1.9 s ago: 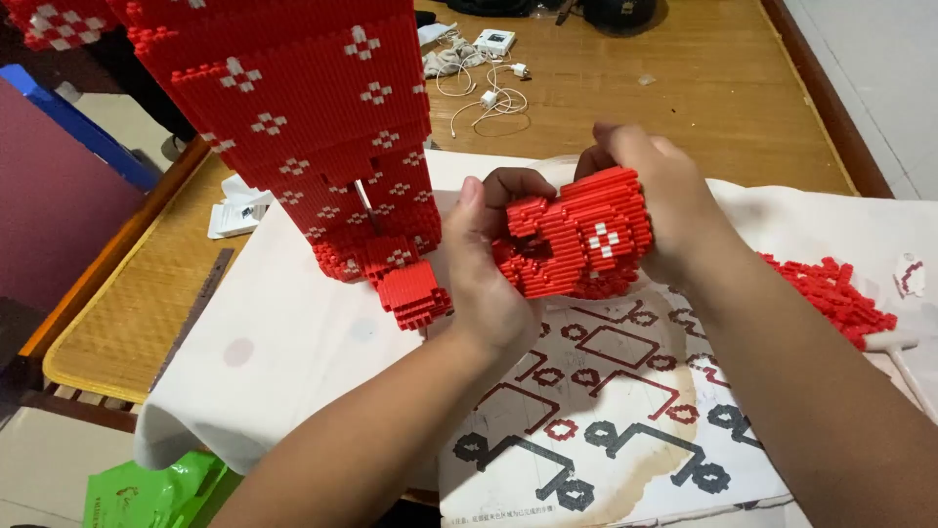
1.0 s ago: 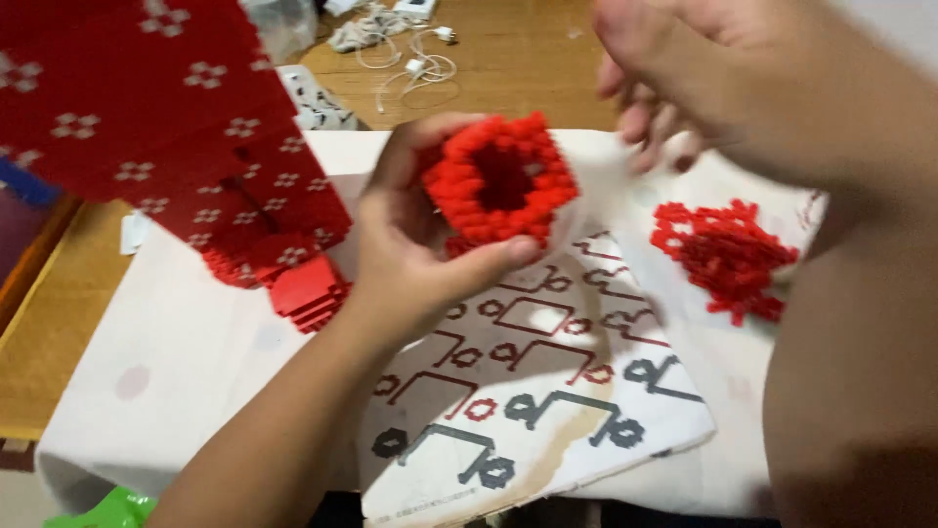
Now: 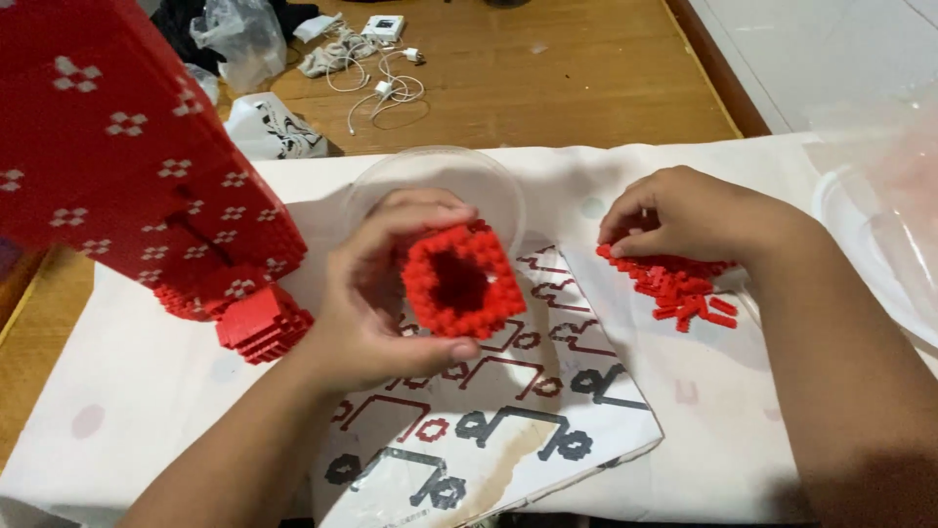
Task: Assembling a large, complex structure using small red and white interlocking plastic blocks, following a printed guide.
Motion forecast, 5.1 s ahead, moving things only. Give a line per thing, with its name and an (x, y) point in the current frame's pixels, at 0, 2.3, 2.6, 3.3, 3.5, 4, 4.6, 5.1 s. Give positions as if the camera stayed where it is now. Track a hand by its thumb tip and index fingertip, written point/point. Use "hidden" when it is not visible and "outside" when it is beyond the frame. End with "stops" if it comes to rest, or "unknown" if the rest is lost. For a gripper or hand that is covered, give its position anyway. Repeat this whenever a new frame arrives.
hollow red block assembly with white flower pattern: (459, 279) (412, 252) (428, 240) (460, 292) (463, 296) (466, 297) (470, 298) (421, 242)
small red brick: hidden hidden hidden (568, 235) (569, 284) (553, 305) (545, 300) (540, 219)
left hand: (471, 349)/(459, 221) (452, 294)/(414, 232) (464, 302)/(422, 201) (484, 372)/(473, 244) (486, 376)/(476, 247) (486, 380)/(476, 246) (487, 382)/(477, 250) (425, 321)/(442, 219)

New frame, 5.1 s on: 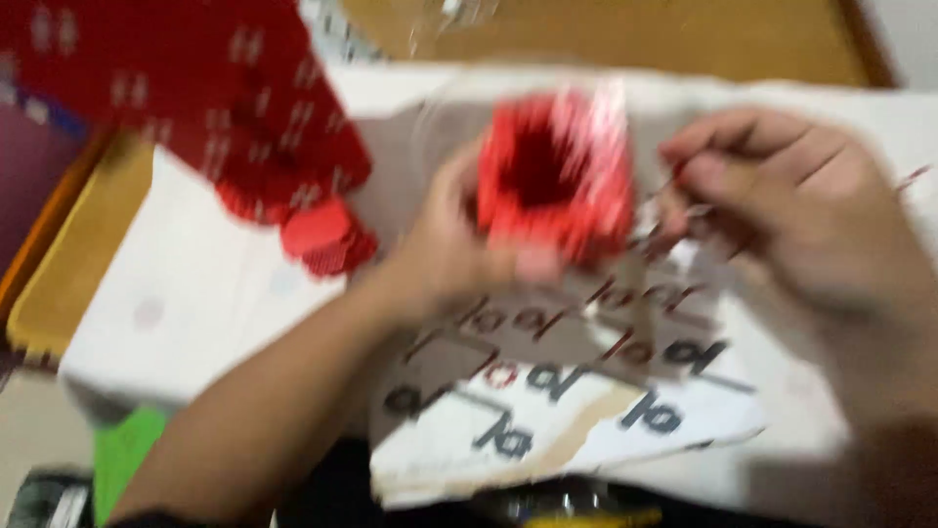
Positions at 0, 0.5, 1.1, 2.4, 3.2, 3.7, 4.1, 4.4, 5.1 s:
hollow red block assembly with white flower pattern: (554, 173) (514, 206) (556, 200) (614, 297) (615, 294) (612, 291) (576, 257) (566, 245) (589, 255)
small red brick: (679, 166) hidden hidden (694, 286) hidden hidden (759, 309) (717, 268) (681, 257)
left hand: (555, 273)/(574, 149) (471, 172)/(522, 154) (584, 308)/(580, 174) (655, 383)/(626, 238) (650, 388)/(628, 247) (657, 381)/(624, 245) (588, 339)/(618, 215) (611, 339)/(579, 177) (646, 354)/(588, 192)
right hand: (688, 172)/(669, 151) (680, 199)/(665, 191) (676, 203)/(656, 178) (686, 323)/(694, 331) (822, 327)/(662, 357) (687, 310)/(691, 350) (808, 263)/(740, 330) (741, 251)/(705, 242) (679, 291)/(712, 260)

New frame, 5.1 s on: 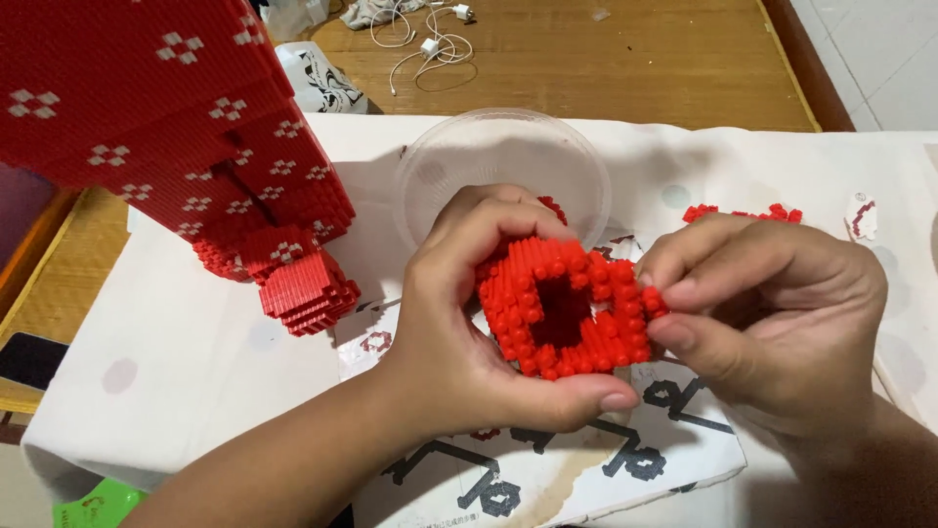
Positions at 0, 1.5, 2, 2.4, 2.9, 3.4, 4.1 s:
left hand: (622, 404)/(559, 245) (625, 372)/(552, 232) (624, 378)/(555, 231) (627, 382)/(557, 233) stops
right hand: (652, 334)/(681, 303) (659, 313)/(667, 266) (661, 320)/(661, 274) (662, 320)/(661, 274) (663, 321)/(671, 283) stops

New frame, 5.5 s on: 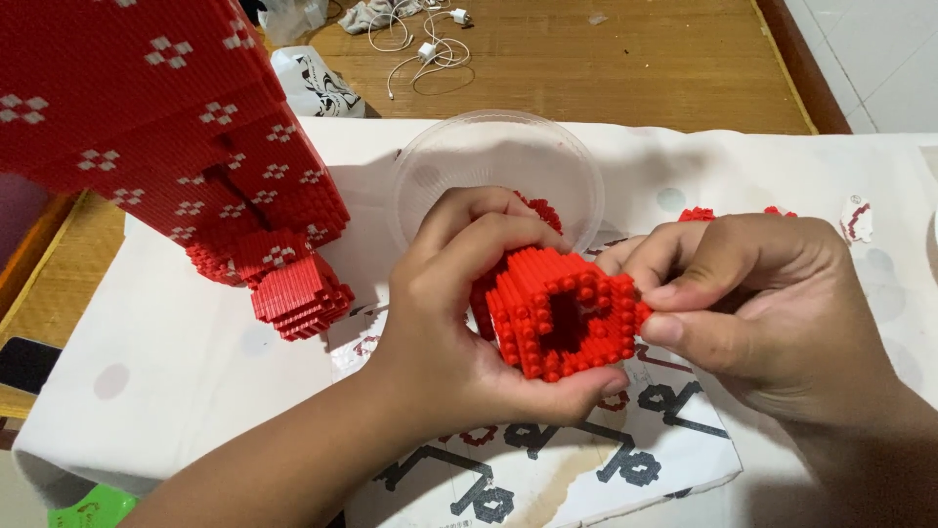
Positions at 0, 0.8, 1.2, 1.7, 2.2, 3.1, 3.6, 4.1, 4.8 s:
hollow red block assembly with white flower pattern: (554, 311) (554, 311) (553, 312) (532, 285) (554, 277) (595, 301) (608, 277) (596, 306) (628, 343)
small red brick: (642, 314) (639, 307) (638, 306) (612, 282) (642, 272) (708, 369) (715, 340) (710, 323) (739, 359)
left hand: (620, 390)/(557, 245) (619, 386)/(554, 246) (618, 388)/(557, 249) (572, 377)/(543, 233) (587, 377)/(526, 169) (604, 399)/(539, 198) (610, 377)/(543, 160) (604, 394)/(569, 229) (616, 407)/(578, 276)
right hand: (652, 329)/(682, 317) (646, 330)/(673, 310) (647, 327)/(670, 312) (721, 247)/(661, 244) (605, 373)/(644, 191) (646, 389)/(661, 237) (616, 313)/(673, 214) (625, 342)/(654, 208) (621, 387)/(646, 271)

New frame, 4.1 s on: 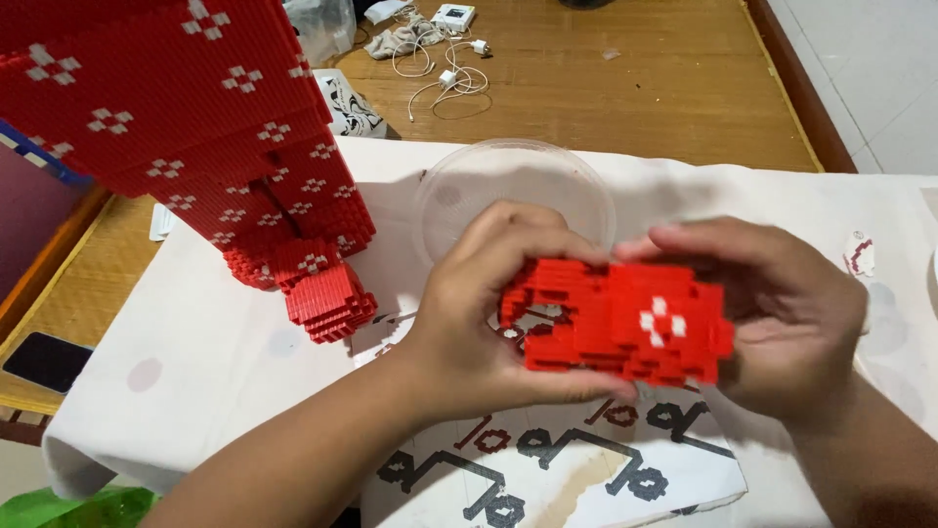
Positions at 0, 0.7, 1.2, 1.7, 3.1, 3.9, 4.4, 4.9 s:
hollow red block assembly with white flower pattern: (616, 321) (646, 356) (637, 325) (640, 250) (496, 248) (484, 198) (528, 219) (485, 152)
small red brick: (723, 340) (749, 374) (737, 345) (651, 157) hidden (485, 131) (595, 214) hidden
left hand: (623, 403)/(595, 250) (634, 415)/(602, 292) (635, 398)/(596, 260) (573, 279)/(610, 226) (402, 217)/(514, 204) (486, 236)/(507, 169) (537, 264)/(508, 147) (411, 187)/(506, 129)
right hand: (641, 357)/(670, 234) (638, 398)/(663, 291) (652, 406)/(688, 236) (638, 366)/(636, 195) (572, 292)/(565, 236) (719, 264)/(730, 264) (743, 248)/(739, 254) (752, 309)/(757, 306)

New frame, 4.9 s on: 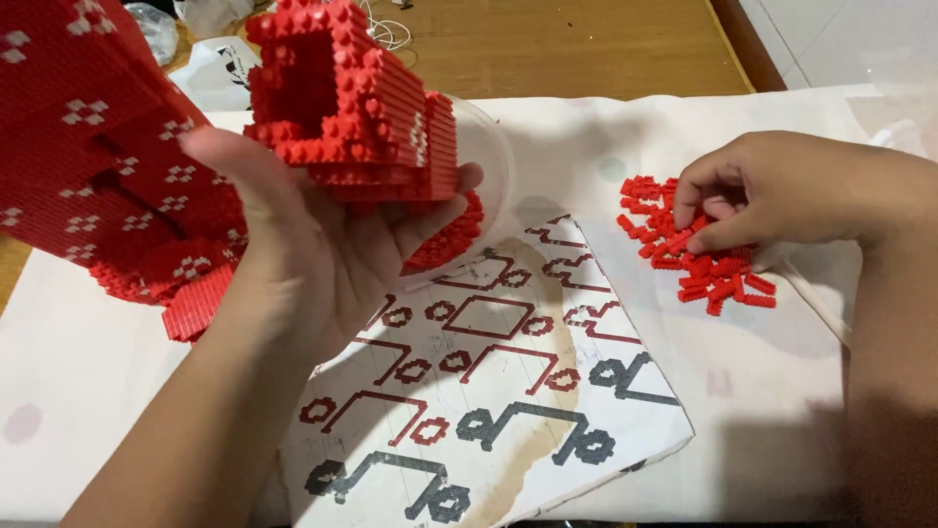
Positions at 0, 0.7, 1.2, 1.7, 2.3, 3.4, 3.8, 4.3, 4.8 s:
hollow red block assembly with white flower pattern: (352, 106) (416, 182) (423, 230) (418, 203) (446, 181) (304, 126) (325, 159) (384, 166) (391, 176)
left hand: (222, 162)/(391, 77) (372, 186)/(365, 111) (384, 237)/(410, 222) (381, 221)/(384, 161) (442, 261)/(393, 145) (208, 172)/(329, 88) (182, 134)/(366, 85) (310, 164)/(434, 127) (285, 146)/(431, 110)

